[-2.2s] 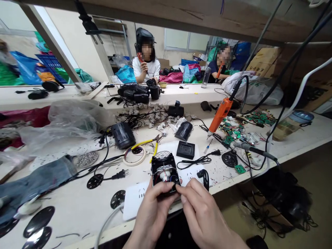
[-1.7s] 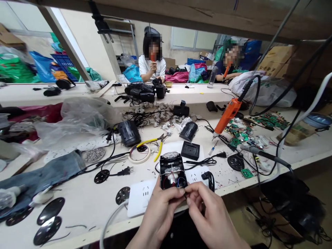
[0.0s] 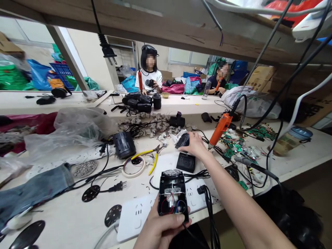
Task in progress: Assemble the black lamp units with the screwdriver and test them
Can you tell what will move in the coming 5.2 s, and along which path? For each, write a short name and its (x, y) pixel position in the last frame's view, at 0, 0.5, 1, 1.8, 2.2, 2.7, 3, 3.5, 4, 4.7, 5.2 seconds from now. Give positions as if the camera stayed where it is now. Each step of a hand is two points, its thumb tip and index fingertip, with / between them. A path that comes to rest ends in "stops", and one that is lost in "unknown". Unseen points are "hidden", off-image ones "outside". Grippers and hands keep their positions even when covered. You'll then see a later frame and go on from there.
black lamp body with cord: (173, 195) (172, 198) (170, 194) (175, 188) (177, 189) (177, 188) (178, 187) (179, 187) (182, 193) (181, 195) (176, 194)
black curved lamp cover: (183, 142) (182, 144) (193, 147) (178, 180) (179, 178) (179, 179) (180, 181) (179, 184) (183, 191) (183, 192) (178, 192)
left hand: (183, 214)/(176, 192) (175, 215)/(171, 191) (156, 183)/(173, 186) (162, 178)/(178, 177) (164, 175)/(183, 176) (164, 175)/(183, 176) (163, 174)/(182, 175) (164, 175)/(184, 175) (177, 180)/(183, 178) (184, 194)/(180, 181) (177, 189)/(176, 181)
right hand: (180, 148)/(187, 134) (180, 152)/(183, 137) (187, 153)/(194, 138) (172, 203)/(179, 164) (174, 202)/(178, 164) (174, 200)/(178, 165) (174, 200)/(179, 165) (176, 203)/(179, 168) (178, 224)/(175, 177) (177, 178)/(180, 180) (185, 180)/(184, 167)

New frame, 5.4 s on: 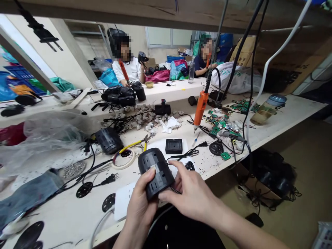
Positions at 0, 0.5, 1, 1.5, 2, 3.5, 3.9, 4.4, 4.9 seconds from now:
black lamp body with cord: (156, 174) (154, 173) (197, 236) (209, 216) (206, 213) (205, 197) (206, 198) stops
black curved lamp cover: (156, 172) (154, 171) (198, 232) (210, 203) (208, 202) (208, 189) (209, 190) stops
left hand: (155, 169)/(156, 165) (152, 166)/(152, 160) (196, 213)/(206, 224) (207, 195)/(212, 207) (205, 196)/(211, 205) (206, 188)/(209, 194) (206, 187)/(209, 193) (205, 187)/(210, 193) (207, 188)/(212, 193)
right hand: (165, 187)/(166, 163) (175, 200)/(171, 199) (195, 170)/(192, 166) (191, 174)/(192, 163) (217, 168)/(211, 166) (199, 235)/(207, 242) stops

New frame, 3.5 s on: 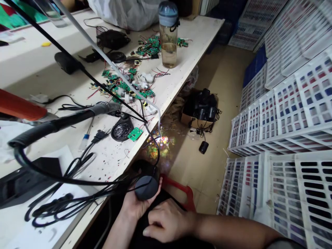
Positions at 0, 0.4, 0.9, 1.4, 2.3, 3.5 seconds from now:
black lamp body with cord: (147, 184) (147, 185) (147, 186) (147, 187) outside outside
black curved lamp cover: (149, 173) (149, 174) (149, 174) (149, 175) outside outside
orange electric screwdriver: (21, 106) (21, 106) (21, 106) (21, 106) (21, 106) outside
left hand: (144, 176)/(153, 174) (142, 176)/(153, 174) (142, 176)/(153, 174) (142, 177)/(152, 176) outside outside
right hand: (143, 237)/(154, 231) (143, 237)/(155, 231) (144, 234)/(156, 229) (144, 234)/(155, 231) (127, 235)/(143, 245) outside

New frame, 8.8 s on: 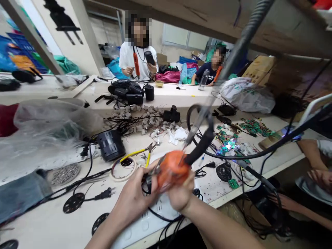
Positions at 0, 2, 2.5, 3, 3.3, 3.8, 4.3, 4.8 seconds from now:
black lamp body with cord: (150, 180) hidden hidden (160, 176) (161, 178) (163, 186) stops
black curved lamp cover: (150, 178) hidden hidden (160, 174) (161, 176) (163, 185) stops
black U-shaped bracket: hidden hidden (209, 101) (176, 115) (177, 154) (177, 171) (177, 169) (177, 168)

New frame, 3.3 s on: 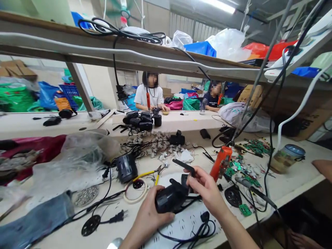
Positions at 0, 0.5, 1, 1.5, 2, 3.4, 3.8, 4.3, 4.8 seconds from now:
black lamp body with cord: (170, 199) (173, 201) (173, 201) (173, 201) (173, 201) (166, 192) (169, 193) (168, 196) (172, 198)
black curved lamp cover: (170, 196) (172, 199) (172, 199) (172, 199) (172, 199) (166, 190) (169, 191) (168, 195) (172, 196)
black U-shaped bracket: (183, 172) (184, 189) (184, 188) (184, 187) (183, 186) (185, 181) (184, 179) (177, 179) (175, 179)
left hand: (169, 214)/(165, 192) (170, 187)/(168, 178) (180, 181)/(175, 175) (179, 181)/(174, 175) (177, 177)/(172, 174) (170, 207)/(161, 185) (170, 209)/(165, 183) (171, 210)/(159, 184) (171, 214)/(163, 183)
right hand: (188, 177)/(185, 173) (192, 204)/(188, 203) (188, 201)/(184, 199) (188, 199)/(184, 198) (188, 196)/(185, 192) (187, 178)/(185, 179) (186, 178)/(184, 179) (182, 184)/(180, 182) (182, 179)/(179, 174)

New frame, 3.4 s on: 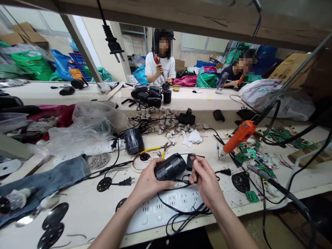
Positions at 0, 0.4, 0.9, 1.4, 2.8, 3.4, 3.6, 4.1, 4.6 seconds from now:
black lamp body with cord: (170, 169) (173, 171) (171, 173) (175, 176) (173, 171) (176, 175) (180, 178) (174, 177) (174, 177)
black curved lamp cover: (170, 167) (173, 169) (171, 172) (175, 174) (173, 170) (177, 174) (181, 177) (174, 176) (174, 176)
black U-shaped bracket: (191, 162) (190, 160) (182, 159) (181, 158) (174, 155) (177, 155) (179, 158) (176, 163) (175, 164)
left hand: (173, 182)/(166, 162) (172, 184)/(169, 161) (174, 185)/(164, 160) (173, 188)/(167, 160) (168, 179)/(172, 162) (172, 183)/(174, 166) (168, 190)/(178, 175) (170, 185)/(172, 167) (170, 189)/(169, 166)
right hand: (194, 160)/(191, 160) (193, 160)/(190, 160) (187, 164)/(185, 162) (187, 160)/(185, 153) (215, 150)/(217, 145) unknown

